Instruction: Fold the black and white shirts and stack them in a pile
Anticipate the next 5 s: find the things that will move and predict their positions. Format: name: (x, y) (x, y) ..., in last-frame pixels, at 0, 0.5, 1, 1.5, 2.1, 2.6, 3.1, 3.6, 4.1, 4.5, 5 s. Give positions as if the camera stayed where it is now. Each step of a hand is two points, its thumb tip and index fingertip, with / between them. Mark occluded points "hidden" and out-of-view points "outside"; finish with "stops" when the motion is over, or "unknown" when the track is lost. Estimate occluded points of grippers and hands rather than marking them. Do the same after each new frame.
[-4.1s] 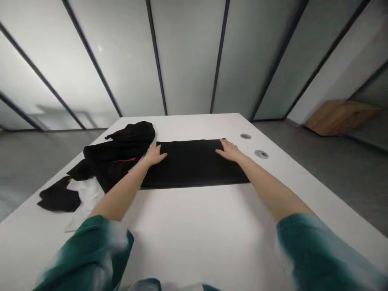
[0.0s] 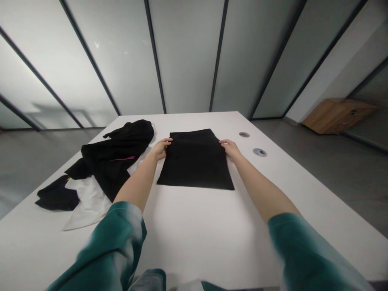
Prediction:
plain black shirt: (195, 158) (196, 143) (196, 141) (194, 152) (189, 148) (195, 152) (195, 152) (194, 147) stops
left hand: (172, 144)/(172, 139) (172, 119)/(171, 120) (171, 145)/(173, 142) (182, 159)/(177, 152) (182, 158)/(181, 157) (184, 162)/(182, 155) (188, 168)/(185, 159) (181, 162)/(185, 158) (178, 156)/(182, 153) (177, 153)/(174, 156) (185, 166)/(184, 164)
right hand: (220, 145)/(219, 142) (226, 122)/(226, 120) (226, 144)/(225, 142) (215, 155)/(215, 150) (215, 156)/(213, 155) (213, 157)/(211, 155) (208, 162)/(209, 160) (212, 160)/(207, 155) (215, 160)/(209, 155) (214, 155)/(212, 158) (208, 161)/(209, 162)

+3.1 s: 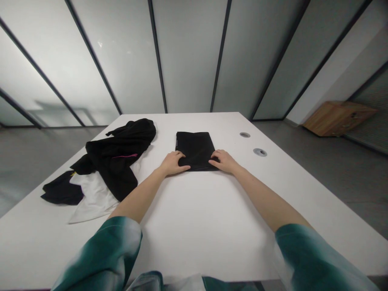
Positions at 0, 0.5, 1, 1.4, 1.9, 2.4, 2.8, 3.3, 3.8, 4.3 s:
left hand: (189, 167)/(186, 157) (183, 160)/(186, 157) (179, 155)/(183, 152) (178, 152)/(176, 154) (186, 165)/(185, 163) (188, 166)/(191, 157) (188, 164)/(190, 161) (182, 156)/(183, 156) (183, 165)/(188, 153) (182, 162)/(184, 152)
right hand: (209, 161)/(209, 159) (213, 159)/(208, 154) (216, 159)/(210, 154) (215, 154)/(213, 157) (209, 160)/(210, 161) (204, 168)/(200, 158) (201, 169)/(199, 158) (214, 161)/(207, 155) (214, 153)/(212, 153) (215, 157)/(213, 153)

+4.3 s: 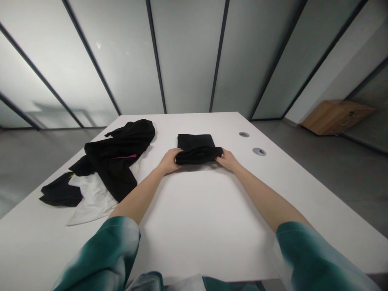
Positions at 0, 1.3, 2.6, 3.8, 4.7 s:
plain black shirt: (197, 150) (196, 156) (197, 158) (208, 145) (254, 140)
left hand: (182, 162)/(183, 152) (180, 155)/(183, 153) (179, 155)/(180, 155) (183, 158)/(181, 147) (180, 156)/(178, 147)
right hand: (214, 157)/(212, 153) (216, 153)/(211, 152) (213, 158)/(210, 159) (210, 157)/(212, 151) (243, 151)/(248, 146)

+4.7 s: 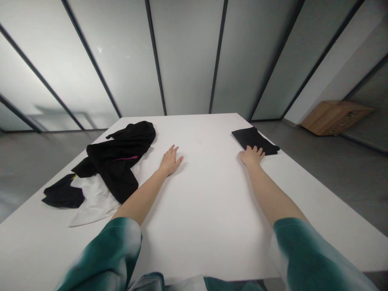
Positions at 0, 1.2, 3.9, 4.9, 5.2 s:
black T-shirt with pink lettering: (120, 154) (120, 154) (195, 158) (179, 161) (186, 156)
left hand: (181, 157)/(178, 148) (180, 161)/(176, 154) (201, 140)/(194, 129) (174, 149)/(170, 139) (170, 145)/(170, 143)
right hand: (243, 152)/(248, 147) (214, 159)/(216, 153) (233, 123)/(233, 127) (221, 154)/(217, 146) (234, 131)/(230, 130)

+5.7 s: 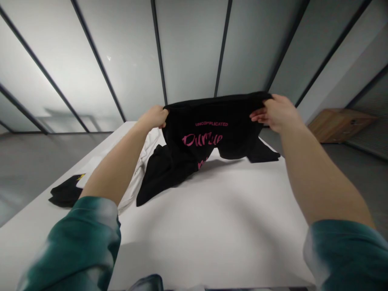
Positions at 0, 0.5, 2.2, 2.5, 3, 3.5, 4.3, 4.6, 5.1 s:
black T-shirt with pink lettering: (201, 137) (196, 123) (199, 159) (199, 162) (197, 161) (197, 166) (196, 167) stops
left hand: (170, 110)/(168, 114) (177, 88)/(170, 78) (177, 165)/(172, 157) (166, 165)/(153, 163) (162, 165)/(161, 163) (151, 164)/(147, 158) (152, 186)/(157, 186) (159, 170)/(159, 168) (173, 160)/(172, 158)
right hand: (259, 100)/(252, 104) (222, 99)/(228, 77) (247, 146)/(245, 145) (249, 160)/(253, 167) (244, 165)/(241, 162) (250, 167)/(248, 163) (235, 166)/(234, 164) (236, 153)/(239, 157) (232, 144)/(233, 143)

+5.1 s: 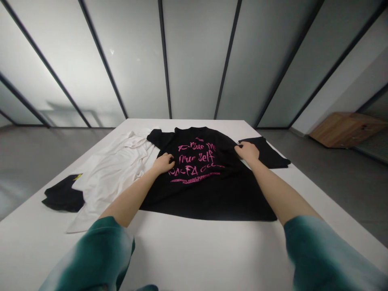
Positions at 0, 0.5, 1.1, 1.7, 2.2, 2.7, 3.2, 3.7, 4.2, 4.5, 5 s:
black T-shirt with pink lettering: (200, 172) (201, 173) (199, 173) (199, 178) (199, 177) (199, 178) (199, 182) stops
left hand: (174, 163)/(174, 159) (173, 163)/(172, 160) (155, 201)/(159, 189) (147, 203)/(152, 192) (150, 209)/(141, 203) (145, 211)/(153, 197) (157, 178)/(155, 172) (174, 157)/(169, 151) (171, 158)/(165, 152) (173, 158)/(166, 152) (188, 159)/(181, 151)
right hand: (238, 147)/(238, 147) (243, 146)/(246, 140) (252, 197)/(246, 183) (277, 203)/(268, 194) (249, 189)/(256, 189) (264, 205)/(260, 192) unknown

